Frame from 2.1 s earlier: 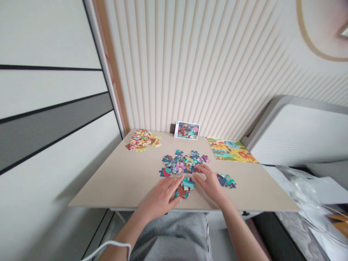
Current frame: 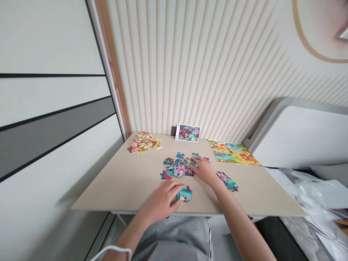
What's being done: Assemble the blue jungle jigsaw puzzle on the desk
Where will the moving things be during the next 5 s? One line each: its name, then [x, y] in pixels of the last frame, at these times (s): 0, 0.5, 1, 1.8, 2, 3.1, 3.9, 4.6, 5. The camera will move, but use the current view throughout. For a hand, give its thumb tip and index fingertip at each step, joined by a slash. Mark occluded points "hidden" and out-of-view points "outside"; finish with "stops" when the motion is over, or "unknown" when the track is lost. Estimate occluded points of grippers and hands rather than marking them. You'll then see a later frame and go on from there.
turquoise puzzle piece: hidden hidden [196, 163] [185, 175] [184, 178] [184, 185] [184, 188] hidden hidden
teal and pink puzzle piece: hidden hidden hidden hidden hidden [188, 173] [185, 173] [184, 188] [183, 189]
left hand: [181, 201]/[188, 187] [180, 200]/[188, 188] [180, 201]/[188, 188] [180, 201]/[187, 183] [178, 199]/[185, 182] [176, 191]/[181, 176] [181, 200]/[183, 179] [181, 199]/[186, 195] [179, 197]/[179, 173]
right hand: [191, 166]/[191, 160] [205, 163]/[205, 167] [194, 164]/[195, 161] [191, 171]/[190, 171] [196, 169]/[197, 170] [193, 176]/[190, 173] [190, 169]/[188, 168] [187, 168]/[187, 168] [189, 170]/[186, 169]

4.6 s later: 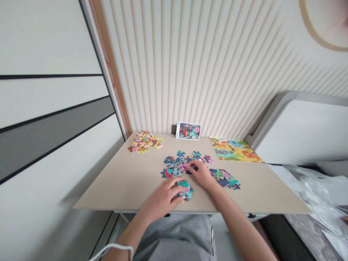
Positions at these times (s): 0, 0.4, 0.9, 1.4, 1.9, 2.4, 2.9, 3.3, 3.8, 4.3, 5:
stack of jungle puzzle pieces: [185, 191] [184, 190] [185, 191] [185, 191] [186, 192] [183, 190] [180, 187] [180, 186] [180, 185] [180, 185] [181, 188]
pink puzzle piece: [184, 167] [185, 169] [185, 184] [184, 190] [186, 192] [183, 190] [180, 187] hidden hidden hidden hidden
blue patterned puzzle piece: hidden hidden hidden [199, 167] [197, 169] [197, 169] [187, 173] [181, 183] [181, 184] [181, 185] [182, 186]
left hand: [182, 198]/[187, 194] [179, 195]/[179, 171] [181, 195]/[188, 186] [182, 199]/[187, 189] [183, 201]/[189, 187] [181, 198]/[186, 184] [179, 194]/[178, 171] [179, 193]/[180, 171] [179, 194]/[180, 174] [180, 193]/[181, 178] [180, 195]/[182, 180]
right hand: [187, 167]/[187, 167] [189, 168]/[187, 168] [194, 166]/[193, 163] [194, 170]/[196, 164] [192, 173]/[194, 166] [193, 174]/[194, 166] [188, 183]/[187, 166] [182, 199]/[177, 175] [182, 195]/[177, 175] [195, 167]/[193, 166] [196, 169]/[197, 155]

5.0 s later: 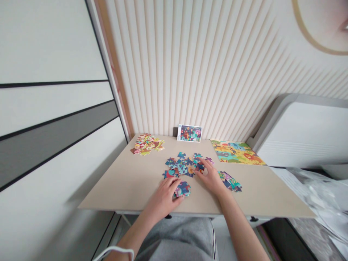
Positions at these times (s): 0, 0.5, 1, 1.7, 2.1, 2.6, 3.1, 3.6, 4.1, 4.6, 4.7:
stack of jungle puzzle pieces: [182, 189] [181, 188] [182, 188] [181, 188] [181, 188] [180, 189] [177, 188] [154, 183] [140, 168] stops
orange-striped blue puzzle piece: [200, 167] [194, 169] [184, 185] [183, 188] [183, 188] [183, 189] [180, 187] [157, 181] [142, 167] hidden hidden
blue puzzle piece with orange circle: [191, 171] [191, 171] [191, 171] [192, 169] [193, 166] [210, 166] [216, 173] [216, 173] hidden hidden hidden
purple puzzle piece: [209, 161] [209, 161] [209, 161] [209, 161] [209, 161] [209, 161] [208, 160] [217, 162] hidden hidden hidden
left hand: [181, 197]/[183, 181] [180, 197]/[181, 176] [181, 196]/[184, 182] [181, 196]/[183, 183] [182, 196]/[179, 171] [181, 197]/[180, 173] [180, 198]/[178, 179] [156, 187]/[156, 175] [142, 172]/[140, 162] [147, 172]/[149, 165] [153, 174]/[156, 167]
right hand: [197, 171]/[197, 157] [194, 175]/[195, 161] [198, 168]/[194, 164] [193, 175]/[191, 164] [195, 171]/[194, 162] [215, 167]/[208, 163] [214, 164]/[213, 159] [218, 167]/[217, 157] [200, 163]/[199, 154] [197, 162]/[194, 160] [195, 161]/[193, 158]

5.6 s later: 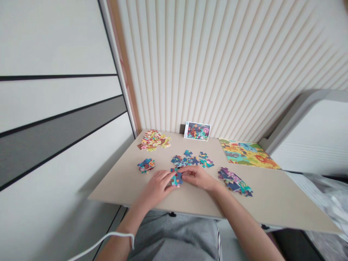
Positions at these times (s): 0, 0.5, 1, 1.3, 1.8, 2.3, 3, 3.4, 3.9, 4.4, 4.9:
teal and navy puzzle piece: [177, 178] [179, 190] [180, 189] [180, 189] [179, 185] [178, 183] [178, 182] [177, 182] hidden hidden hidden
red and blue puzzle piece: [176, 175] [178, 176] [191, 166] [224, 164] [228, 174] hidden hidden hidden hidden hidden hidden
light blue puzzle piece: hidden hidden hidden [188, 167] [189, 165] [200, 159] [222, 170] stops
brown puzzle piece: hidden hidden hidden hidden hidden [187, 170] [186, 170] [187, 166] [178, 182] stops
left hand: [176, 187]/[178, 175] [179, 199]/[181, 186] [179, 199]/[181, 185] [179, 198]/[181, 185] [178, 192]/[182, 179] [176, 189]/[180, 177] stops
right hand: [183, 178]/[178, 174] [180, 182]/[178, 179] [191, 168]/[186, 168] [228, 169]/[225, 166] [192, 169]/[192, 164] [204, 158]/[203, 163] [192, 171]/[195, 173] [192, 167]/[193, 168] [189, 167]/[188, 168] [188, 167]/[189, 162] [191, 165]/[191, 161]

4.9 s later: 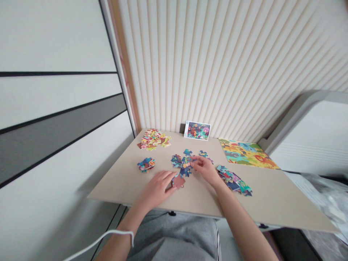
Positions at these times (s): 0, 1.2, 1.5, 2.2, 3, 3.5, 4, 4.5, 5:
blue and orange puzzle piece: [186, 162] [180, 180] [178, 179] [173, 176] [149, 162] hidden hidden hidden hidden
dark blue puzzle piece: [185, 172] [189, 169] [211, 160] hidden hidden hidden hidden hidden hidden
left hand: [174, 186]/[180, 174] [173, 184]/[181, 176] [173, 183]/[179, 175] [169, 181]/[174, 172] [148, 166]/[147, 157] [170, 172]/[175, 164] [183, 165]/[183, 158] [184, 169]/[184, 157] [183, 169]/[182, 161]
right hand: [191, 164]/[191, 160] [191, 172]/[192, 167] [216, 156]/[213, 153] [207, 162]/[209, 159] [221, 162]/[219, 160] [203, 165]/[205, 161] [199, 159]/[199, 158] [195, 166]/[197, 158] [202, 155]/[202, 155]

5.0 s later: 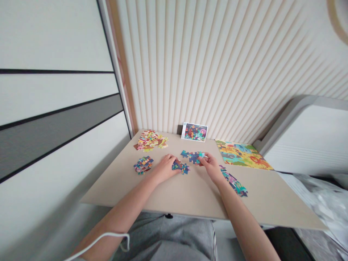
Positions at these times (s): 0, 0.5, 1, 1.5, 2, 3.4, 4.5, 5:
teal leaf puzzle piece: [197, 157] [197, 158] [196, 158] [190, 161] [174, 153] [168, 153] [172, 161] [172, 160]
bunch of blue puzzle pieces: [179, 166] [182, 162] [185, 162] [185, 163] [173, 156] [167, 154] [171, 162] [171, 162]
left hand: [180, 171]/[179, 163] [181, 164]/[182, 153] [185, 166]/[186, 157] [186, 166]/[186, 159] [174, 155]/[173, 148] [164, 155]/[169, 153] [172, 161]/[174, 160] [173, 160]/[173, 160]
right hand: [199, 157]/[199, 156] [200, 157]/[199, 156] [196, 161]/[195, 160] [194, 161]/[192, 166] [186, 171]/[187, 164] [179, 169]/[180, 164] [177, 173]/[177, 164] [183, 159]/[184, 155]

